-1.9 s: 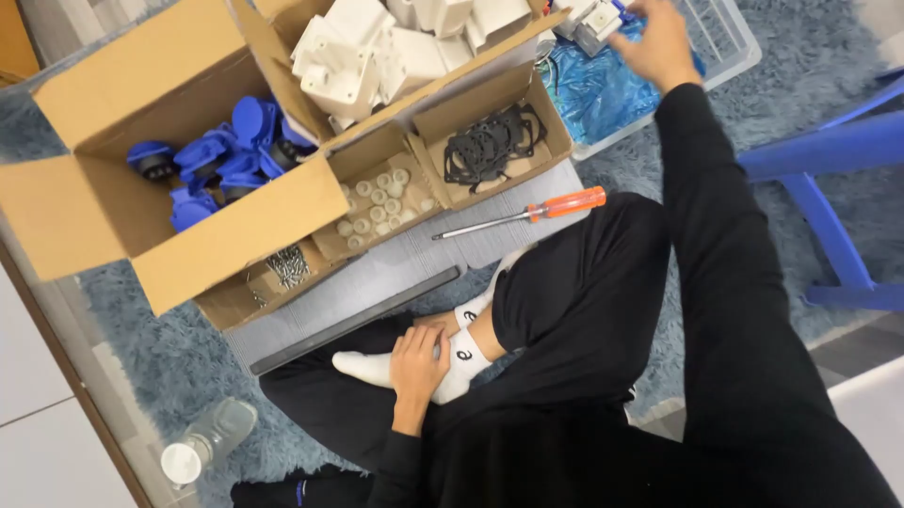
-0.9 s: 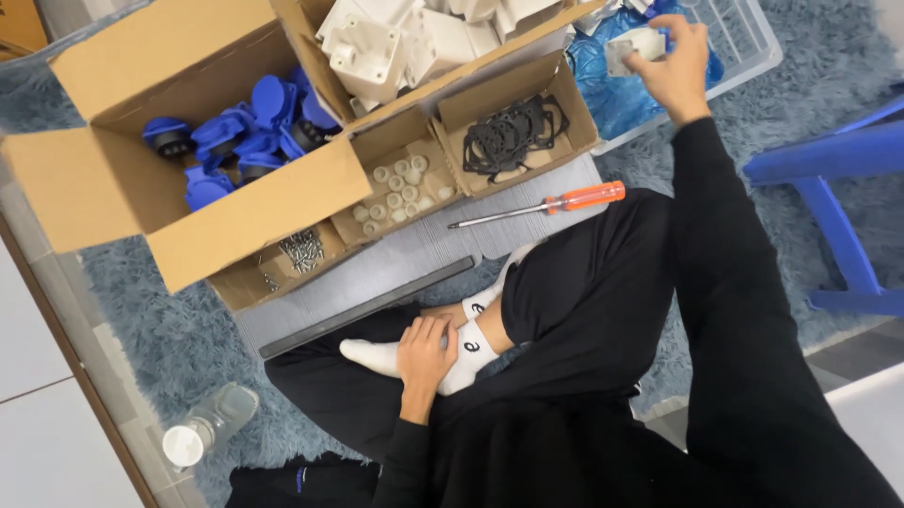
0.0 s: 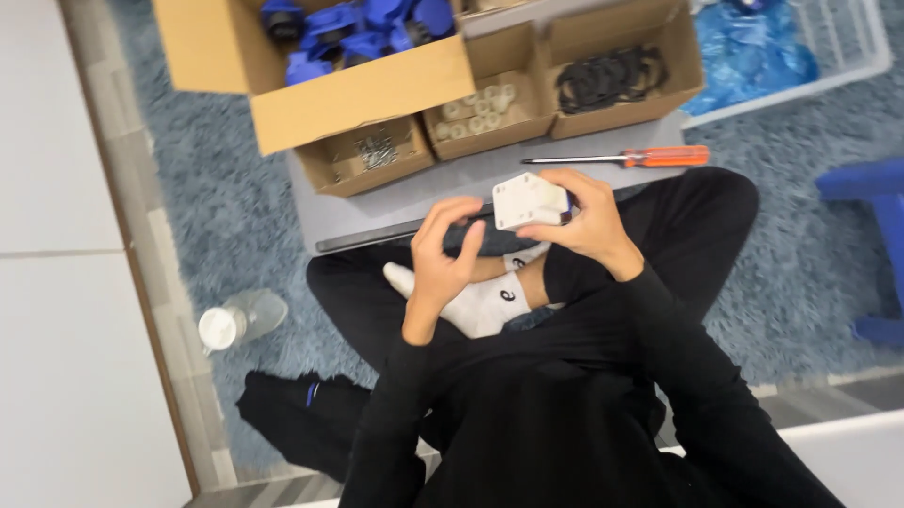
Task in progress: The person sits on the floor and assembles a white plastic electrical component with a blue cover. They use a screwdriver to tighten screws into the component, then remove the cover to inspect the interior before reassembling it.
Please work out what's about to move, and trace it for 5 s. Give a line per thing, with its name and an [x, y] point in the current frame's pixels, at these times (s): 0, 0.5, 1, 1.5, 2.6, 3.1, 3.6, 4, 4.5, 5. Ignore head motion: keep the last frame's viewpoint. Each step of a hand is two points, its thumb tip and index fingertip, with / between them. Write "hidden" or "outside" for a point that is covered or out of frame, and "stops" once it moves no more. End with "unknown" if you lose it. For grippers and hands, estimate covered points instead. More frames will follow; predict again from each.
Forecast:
white socket housing with blue cover: [531, 202] [497, 202] [495, 208] stops
small white threaded cap: hidden [485, 204] [484, 209] [479, 211] [481, 215] [482, 214] [483, 212] [483, 215] [466, 188] [409, 151]
left hand: [478, 220]/[481, 208] [494, 210]/[493, 185] [505, 211]/[477, 207] [481, 218]/[488, 211] [486, 224]/[495, 202] [501, 229]/[491, 197] [490, 220]/[491, 198] [480, 223]/[499, 204] [479, 200]/[465, 196] [383, 147]/[422, 134]
right hand: [515, 233]/[534, 182] [488, 222]/[498, 181] [484, 227]/[491, 185] [485, 231]/[489, 187] stops

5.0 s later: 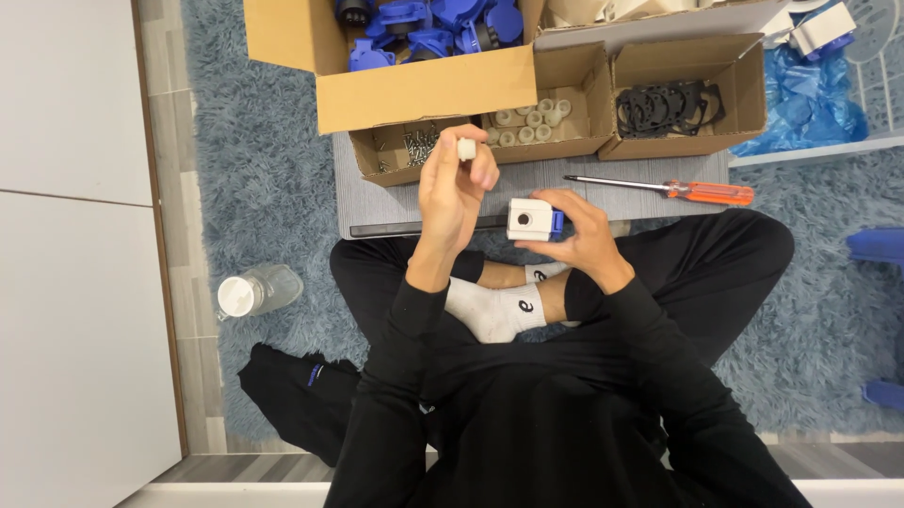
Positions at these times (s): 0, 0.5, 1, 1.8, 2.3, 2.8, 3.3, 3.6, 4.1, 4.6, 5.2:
orange-handled screwdriver: [672, 189] [672, 189] [672, 189] [676, 190] [684, 210] [668, 238] [660, 237] stops
left hand: [442, 140]/[482, 133] [533, 150]/[539, 150] [548, 193]/[545, 188] [544, 223]/[544, 201] [552, 233]/[541, 195] stops
right hand: [518, 241]/[534, 197] [518, 241]/[534, 197] [522, 240]/[538, 199] [685, 199]/[697, 180] [710, 219]/[723, 211] [712, 240]/[711, 233] [704, 231]/[696, 233] [691, 235]/[685, 231] [687, 249]/[690, 233] [687, 234]/[679, 238] [695, 222]/[678, 236]

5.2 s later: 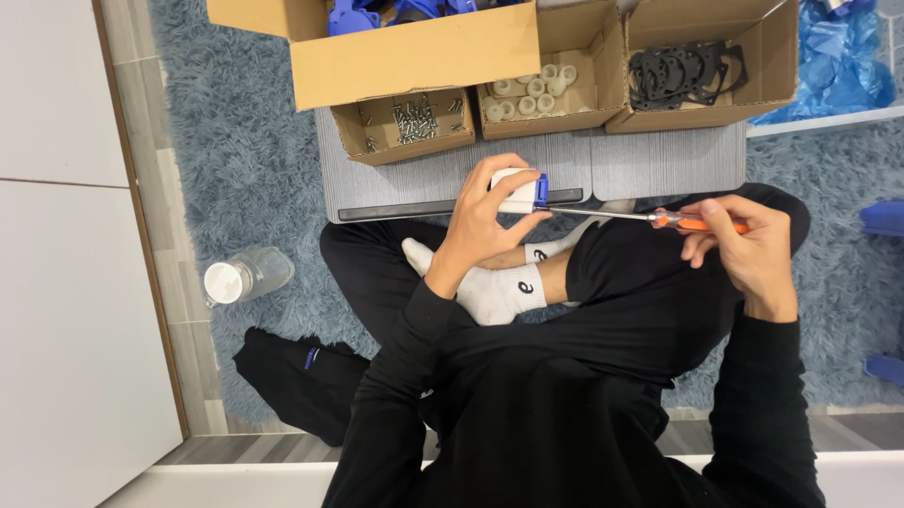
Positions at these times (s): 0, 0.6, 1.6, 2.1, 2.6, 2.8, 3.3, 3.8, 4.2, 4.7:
right hand: [703, 198]/[685, 214] [707, 198]/[684, 214] [696, 225]/[698, 212] [693, 217]/[694, 209] [697, 207]/[688, 207] [696, 226]/[701, 212] [693, 223]/[697, 211] [698, 210]/[697, 206] [705, 198]/[689, 209] [709, 198]/[690, 209]

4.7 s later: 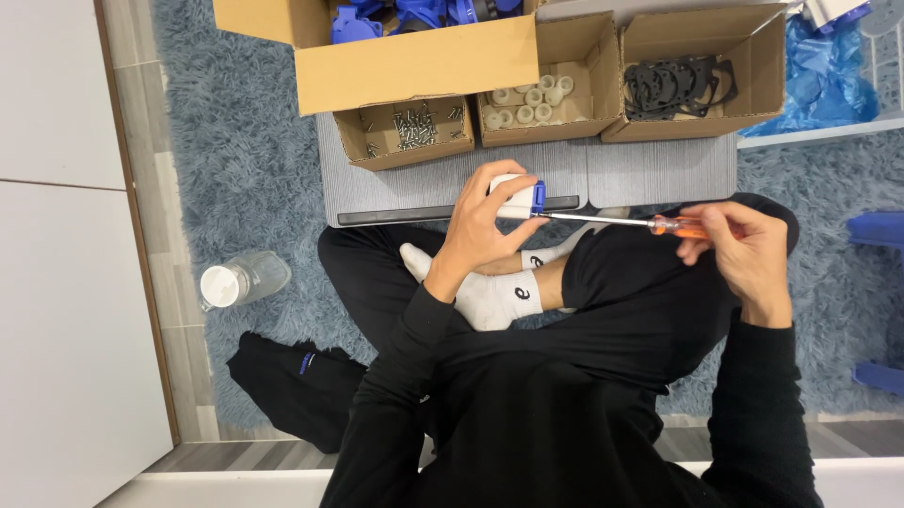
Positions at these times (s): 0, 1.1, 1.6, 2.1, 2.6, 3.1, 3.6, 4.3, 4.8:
white socket housing with blue cover: [517, 195] [518, 194] [515, 190] [520, 175] stops
orange-handled screwdriver: [658, 224] [665, 224] [678, 219] [686, 213] [669, 215] [672, 211] [689, 202] [673, 199] [665, 199]
small metal screw: [541, 216] [545, 213] [545, 204] [555, 192] [551, 204] [535, 197] [436, 122] hidden hidden
left hand: [546, 216]/[535, 180] [535, 214]/[533, 178] [540, 207]/[531, 173] [545, 209]/[537, 199] [539, 208]/[545, 201] [524, 195]/[533, 196] [434, 117]/[418, 126] [553, 202]/[543, 170] [549, 200]/[545, 172]
right hand: [703, 205]/[684, 215] [699, 234]/[702, 219] [713, 230]/[718, 218] [726, 224]/[728, 212] [707, 227]/[711, 214] [708, 222]/[714, 211] [720, 224]/[737, 211] [724, 199]/[726, 195] [716, 196]/[716, 194]

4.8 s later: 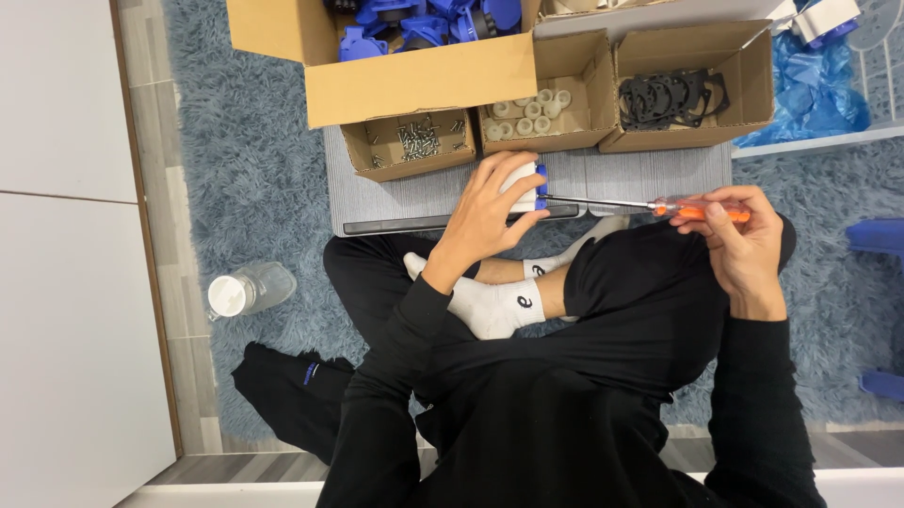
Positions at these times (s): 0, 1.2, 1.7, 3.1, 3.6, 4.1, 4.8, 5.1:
right hand: [710, 204]/[710, 202] [688, 202]/[682, 209] [696, 196]/[671, 213] [696, 206]/[675, 208] [680, 230]/[688, 216] [685, 213]/[682, 210] [686, 212]/[684, 206] [681, 225]/[687, 205]

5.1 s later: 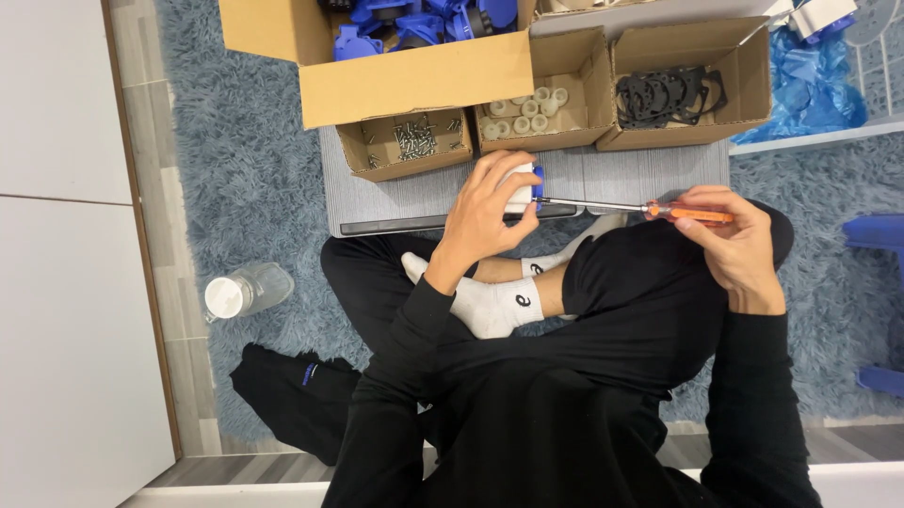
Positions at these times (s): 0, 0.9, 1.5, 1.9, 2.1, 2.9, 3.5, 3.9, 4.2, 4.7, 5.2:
orange-handled screwdriver: [654, 210] [652, 213] [653, 207] [652, 211] [652, 210] [662, 209] [669, 208] [672, 207] [675, 207] [681, 197] [682, 201]
small metal screw: [538, 199] [538, 199] [537, 198] [538, 199] [540, 200] [543, 198] [535, 195] [462, 158] [430, 145] hidden hidden
left hand: [532, 201]/[536, 183] [531, 201]/[534, 186] [531, 201]/[534, 186] [532, 201]/[535, 186] [533, 199]/[534, 187] [537, 198]/[539, 196] [528, 197]/[526, 197] [459, 161]/[455, 158] [425, 139]/[413, 146] [540, 202]/[520, 166] [547, 205]/[527, 162]
right hand: [679, 223]/[685, 203] [692, 201]/[675, 212] [679, 222]/[686, 212] [687, 206]/[678, 206] [686, 214]/[685, 207] [698, 218]/[698, 210] [709, 219]/[708, 210] [711, 218]/[710, 210] [715, 218]/[712, 209] [728, 209]/[721, 200] [738, 206]/[724, 202]

